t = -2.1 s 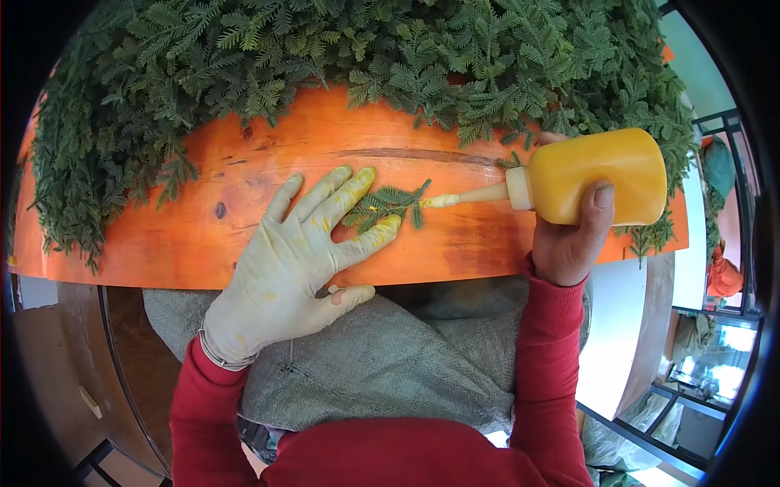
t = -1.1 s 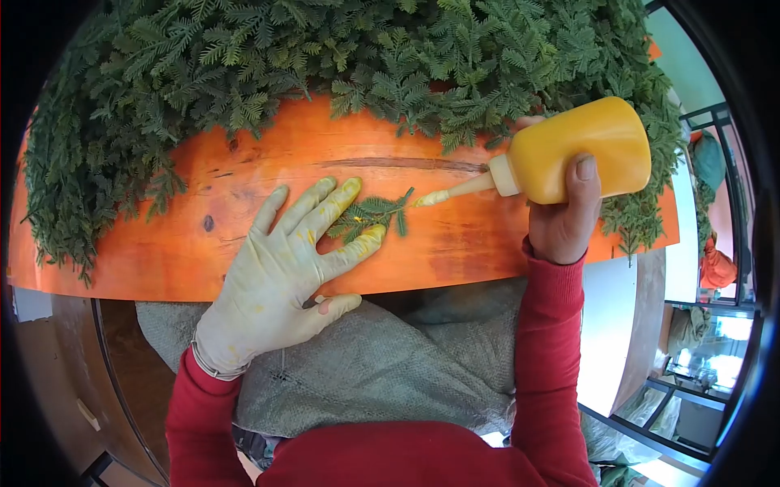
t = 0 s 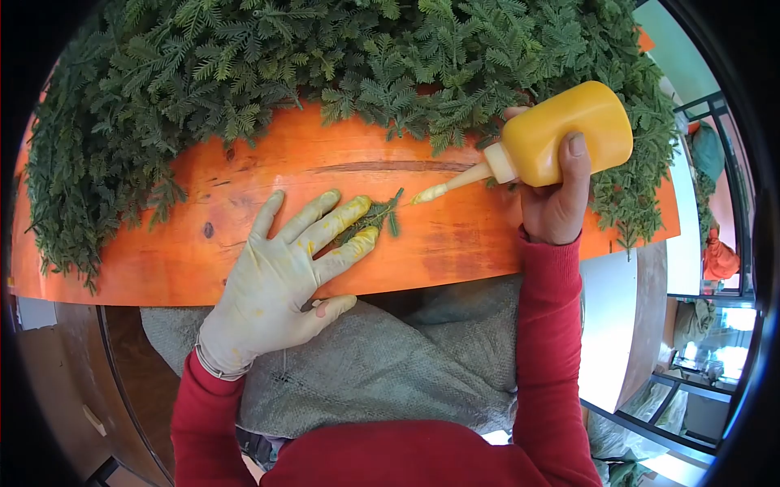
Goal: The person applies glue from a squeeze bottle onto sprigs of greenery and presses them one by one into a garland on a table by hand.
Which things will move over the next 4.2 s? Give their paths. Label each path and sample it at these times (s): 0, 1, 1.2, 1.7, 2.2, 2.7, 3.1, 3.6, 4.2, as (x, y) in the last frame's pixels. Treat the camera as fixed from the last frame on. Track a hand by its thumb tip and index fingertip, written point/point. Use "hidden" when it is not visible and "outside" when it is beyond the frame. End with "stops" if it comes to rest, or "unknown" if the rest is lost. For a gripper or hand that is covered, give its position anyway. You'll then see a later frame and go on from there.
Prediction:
yellow glue squeeze bottle: (562, 136) (577, 146) (575, 147) (579, 147) (576, 147) (582, 151) (573, 154) (555, 164) (528, 170)
small green fir sprig: (162, 198) (167, 186) (204, 216) (315, 225) (335, 213) (365, 240) stops
left hand: (337, 303)/(366, 240) (157, 221)/(146, 200) (190, 259)/(188, 240) (268, 241)/(275, 217) (315, 302)/(335, 230) (338, 335)/(378, 257) (334, 332)/(378, 264) (331, 333)/(381, 273) (331, 332)/(381, 272)
right hand: (572, 136)/(536, 104) (597, 146)/(563, 119) (597, 145)/(562, 117) (600, 148)/(566, 118) (600, 147)/(564, 116) (608, 150)/(564, 120) (602, 165)/(559, 114) (581, 178)/(536, 114) (541, 197)/(489, 125)

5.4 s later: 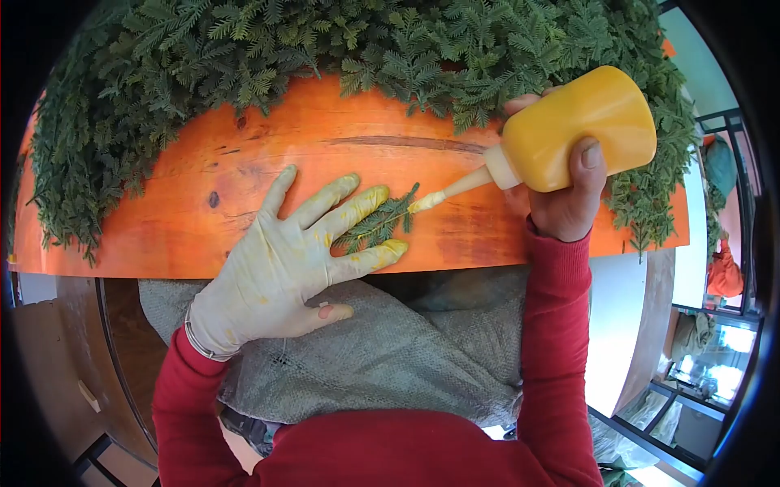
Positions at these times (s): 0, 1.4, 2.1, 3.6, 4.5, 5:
yellow glue squeeze bottle: (573, 130) (583, 120) (630, 136) (645, 164) (646, 165) (574, 155)
bunch of green fir sprigs: hidden hidden hidden hidden (395, 63) (442, 103)
left hand: (336, 309)/(394, 250) (337, 310)/(397, 250) (371, 364)/(415, 334) (466, 151)/(479, 115) (374, 17)/(376, 11) (415, 108)/(420, 83)
right hand: (585, 147)/(536, 89) (604, 115)/(560, 78) (655, 144)/(616, 105) (671, 175)/(641, 137) (671, 178)/(646, 140) (616, 155)/(563, 114)

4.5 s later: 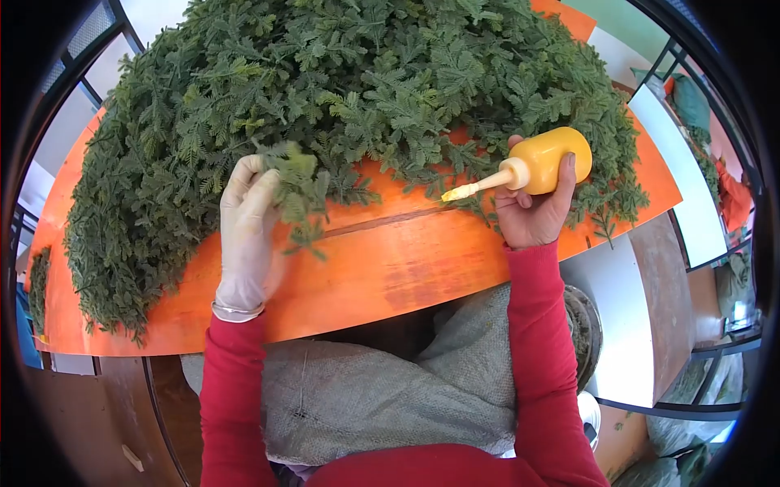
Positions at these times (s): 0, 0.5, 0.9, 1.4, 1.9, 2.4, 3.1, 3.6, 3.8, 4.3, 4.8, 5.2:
yellow glue squeeze bottle: (546, 161) (442, 196) (452, 180) (492, 172) (522, 173) (530, 172) (536, 173) (546, 178) (561, 186) (568, 194) (570, 198) (574, 205)
bunch of green fir sprigs: (297, 192) (340, 202) (288, 224) (305, 255) (290, 197) (276, 231) stops
small green fir sprig: hidden hidden (387, 221) (387, 221) (387, 221) (392, 219) (409, 235) (414, 229) (416, 230) (420, 227) (422, 232) (426, 233)
left hand: (277, 169)/(278, 164) (321, 213)/(326, 193) (267, 234)/(270, 213) (295, 260)/(312, 238) (287, 226)/(305, 206) (387, 288)/(408, 252) (374, 288)/(413, 245) (391, 290)/(430, 240) (392, 293)/(429, 241) (393, 293)/(415, 215) (391, 296)/(421, 233) (392, 297)/(422, 237)
right hand: (574, 156)/(539, 138) (476, 177)/(424, 170) (479, 163)/(424, 163) (526, 161)/(472, 150) (557, 165)/(505, 150) (564, 165)/(516, 149) (571, 167)/(518, 149) (580, 174)/(534, 156) (589, 184)/(552, 162) (593, 192)/(562, 173) (596, 198)/(570, 175) (600, 204)/(574, 180)

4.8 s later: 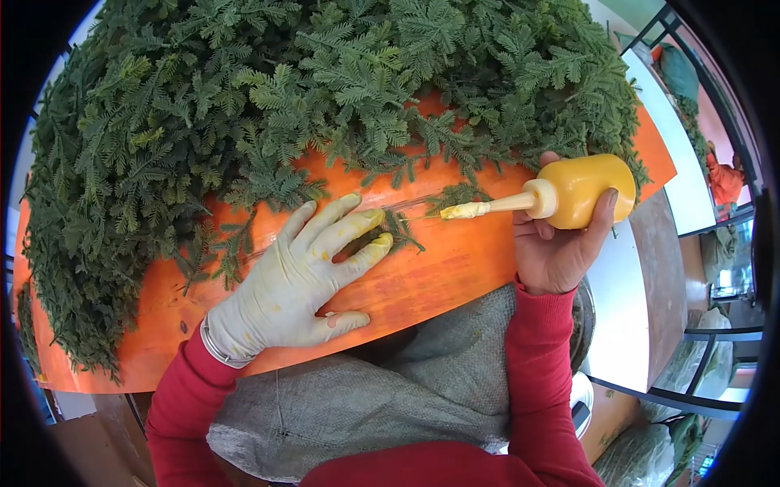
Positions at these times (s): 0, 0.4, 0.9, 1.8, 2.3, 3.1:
yellow glue squeeze bottle: (581, 191) (585, 200) (581, 203) (587, 220) (588, 223) (572, 212)
left hand: (357, 321)/(387, 241) (359, 322)/(389, 247) (357, 320)/(388, 250) (364, 326)/(401, 251) (362, 327)/(397, 248) (355, 335)/(395, 262)
right hand: (615, 195)/(582, 161) (618, 202)/(586, 167) (616, 206)/(582, 167) (614, 229)/(586, 182) (616, 234)/(597, 185) (588, 230)/(568, 167)

